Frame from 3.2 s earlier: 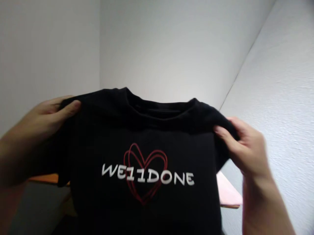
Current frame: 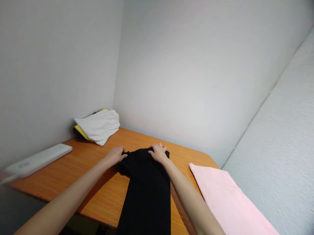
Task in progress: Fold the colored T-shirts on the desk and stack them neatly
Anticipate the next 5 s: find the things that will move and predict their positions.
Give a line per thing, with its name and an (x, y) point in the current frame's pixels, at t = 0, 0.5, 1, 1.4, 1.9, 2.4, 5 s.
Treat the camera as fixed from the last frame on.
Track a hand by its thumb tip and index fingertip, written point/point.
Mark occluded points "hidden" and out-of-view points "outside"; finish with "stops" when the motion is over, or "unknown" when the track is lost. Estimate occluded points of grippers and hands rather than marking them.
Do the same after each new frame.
black T-shirt with heart logo: (147, 189) (145, 194) (152, 190) (147, 204) (150, 214) (151, 209) (241, 221)
white T-shirt: (100, 125) (100, 125) (100, 125) (100, 125) (100, 125) (100, 125) (135, 171)
left hand: (126, 154)/(125, 154) (126, 151)/(121, 155) (153, 172)/(153, 164) (140, 197)/(150, 173) (126, 222)/(129, 224) (140, 201)/(128, 205) (108, 180)/(110, 183)
right hand: (151, 150)/(150, 147) (132, 171)/(139, 157) outside/(128, 193) outside/(152, 220) (177, 224)/(171, 230) (171, 207)/(176, 204) (251, 223)/(251, 207)

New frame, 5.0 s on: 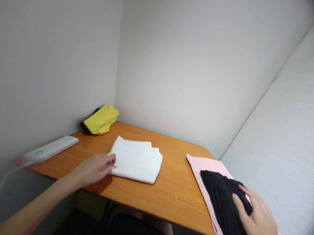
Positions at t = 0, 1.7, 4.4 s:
black T-shirt with heart logo: (227, 199) hidden (222, 189)
white T-shirt: (136, 160) (146, 187) (125, 181)
left hand: (112, 166)/(113, 168) (56, 66)/(58, 62) (86, 193)/(86, 199)
right hand: (235, 200)/(237, 189) outside (135, 133)/(135, 132)

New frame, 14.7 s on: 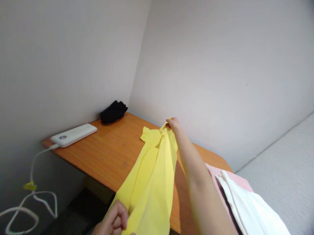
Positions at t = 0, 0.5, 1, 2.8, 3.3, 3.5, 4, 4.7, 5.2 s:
yellow T-shirt: (152, 180) (148, 185) (141, 190) hidden (137, 183) (140, 175) (140, 173) (144, 166) (140, 174)
right hand: (165, 119)/(166, 120) (157, 140)/(158, 136) (158, 149)/(162, 143) unknown

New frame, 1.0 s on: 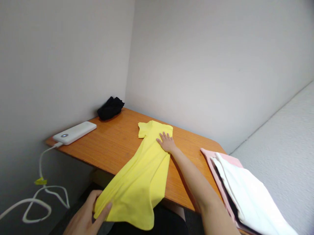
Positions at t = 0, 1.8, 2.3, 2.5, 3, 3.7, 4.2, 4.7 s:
yellow T-shirt: (145, 175) hidden (140, 170) (143, 164) (142, 162) (145, 155) (142, 162) (142, 163)

